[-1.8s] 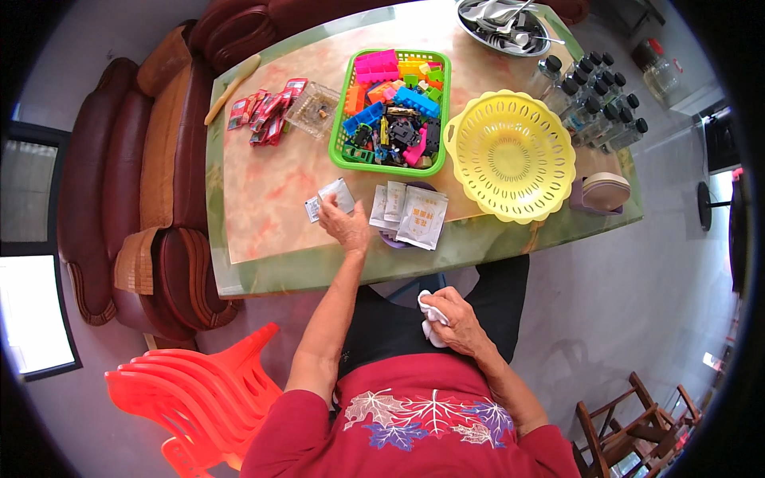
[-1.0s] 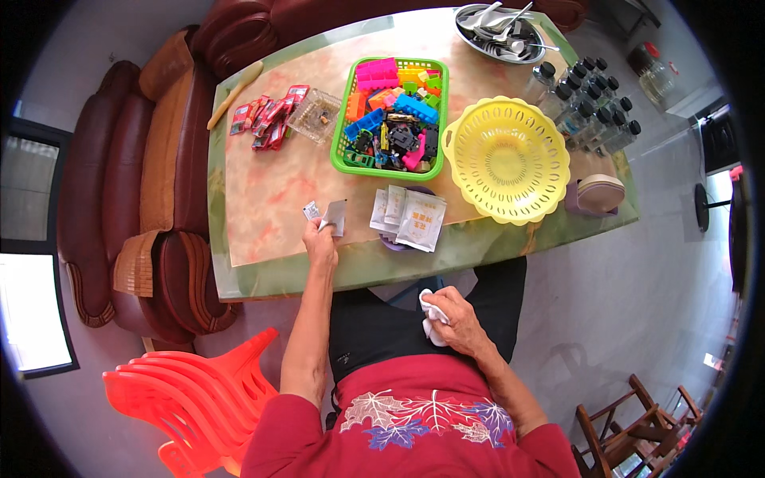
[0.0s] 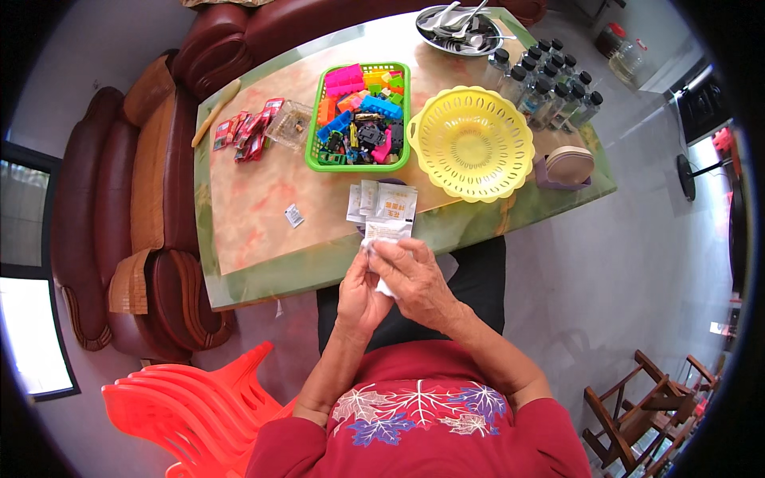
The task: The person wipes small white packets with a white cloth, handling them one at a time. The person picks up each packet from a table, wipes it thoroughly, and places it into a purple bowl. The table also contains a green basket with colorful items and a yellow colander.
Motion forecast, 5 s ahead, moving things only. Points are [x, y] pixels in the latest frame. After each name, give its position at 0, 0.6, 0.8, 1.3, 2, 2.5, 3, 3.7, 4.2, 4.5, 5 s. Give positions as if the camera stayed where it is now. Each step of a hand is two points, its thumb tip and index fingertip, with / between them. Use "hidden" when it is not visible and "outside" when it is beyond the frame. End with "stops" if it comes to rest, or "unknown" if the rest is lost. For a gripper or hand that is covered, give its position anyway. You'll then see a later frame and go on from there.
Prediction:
white packet: [387, 234] [379, 241] [395, 238] [384, 252] [385, 259] [383, 254] [373, 258] [380, 252] [392, 262] [395, 266] [395, 270]
white cloth: [382, 272] [428, 249] [419, 263] [391, 299] [401, 237] [387, 314] [410, 282] [435, 227] [442, 231] stops
left hand: [358, 250]/[382, 236] [356, 249]/[373, 230] [367, 251]/[375, 237] [363, 250]/[376, 230] [369, 253]/[388, 231] [354, 248]/[375, 229] [350, 250]/[366, 236] [371, 247]/[376, 241] [391, 255]/[391, 252] [351, 248]/[349, 249] [300, 218]/[291, 224]
right hand: [388, 281]/[376, 257] [424, 234]/[421, 216] [411, 245]/[414, 227] [397, 301]/[383, 275] [399, 256]/[403, 217] [393, 316]/[372, 289] [409, 279]/[405, 255] [445, 238]/[452, 211] [404, 259]/[401, 258] [406, 262]/[403, 267] [406, 267]/[402, 269]

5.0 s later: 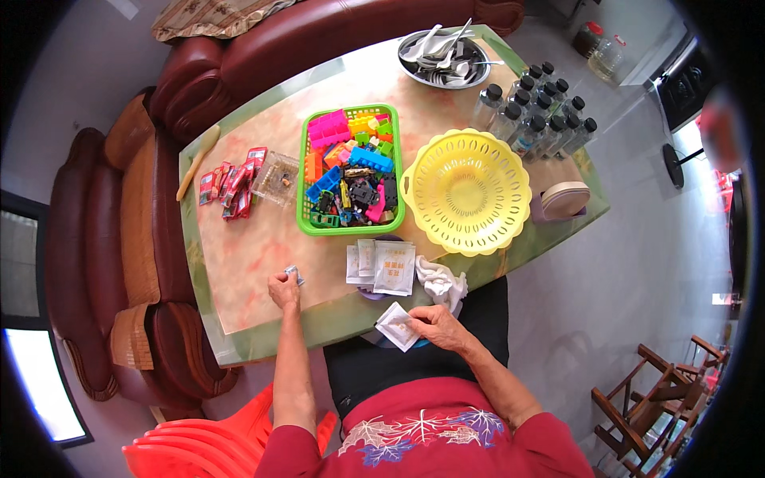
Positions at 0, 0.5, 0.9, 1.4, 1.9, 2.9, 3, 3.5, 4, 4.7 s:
white packet: [398, 326] [368, 325] [382, 333] [356, 283] [363, 263] hidden hidden hidden hidden hidden
white cloth: [441, 283] [441, 283] [441, 283] [441, 283] [440, 278] [414, 275] [405, 280] [385, 270] [423, 262] [421, 264]
purple bowl with white packets: [381, 265] [381, 265] [381, 265] [381, 265] [381, 265] [377, 271] [366, 278] [317, 295] [316, 293] [293, 298]
left hand: [295, 272]/[286, 278] [364, 319]/[366, 309] [380, 337]/[382, 323] [351, 286]/[348, 278] [358, 263]/[341, 252] [376, 274]/[341, 260] [370, 281]/[330, 268] [327, 299]/[278, 294] [345, 287]/[282, 275] [313, 294]/[262, 277]
right hand: [409, 323]/[405, 324] [382, 324]/[380, 318] [393, 332]/[394, 326] [403, 315]/[405, 315] [431, 308]/[434, 295] [411, 272]/[404, 259] [399, 278]/[393, 264] [392, 273]/[384, 259] [429, 269]/[420, 254] [427, 272]/[419, 257]

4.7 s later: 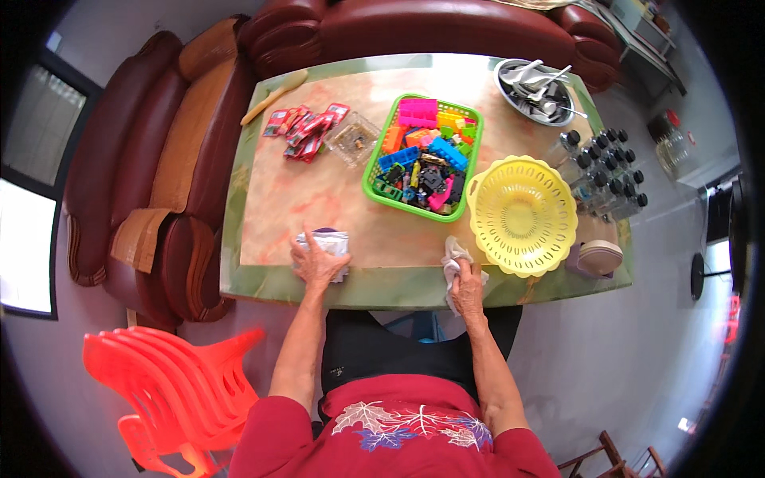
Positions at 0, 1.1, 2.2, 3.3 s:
white cloth: [455, 268] [449, 261] [476, 268] [484, 273]
purple bowl with white packets: [325, 253] [275, 244] stops
green basket of toy blocks: [424, 157] [424, 157] [388, 248] [393, 246]
left hand: [345, 257]/[304, 222] [403, 221]/[399, 224] [349, 300]/[357, 292] [369, 277]/[355, 260]
right hand: [458, 276]/[457, 260] [456, 273]/[451, 261] [472, 281]/[476, 266] [481, 285]/[483, 271]

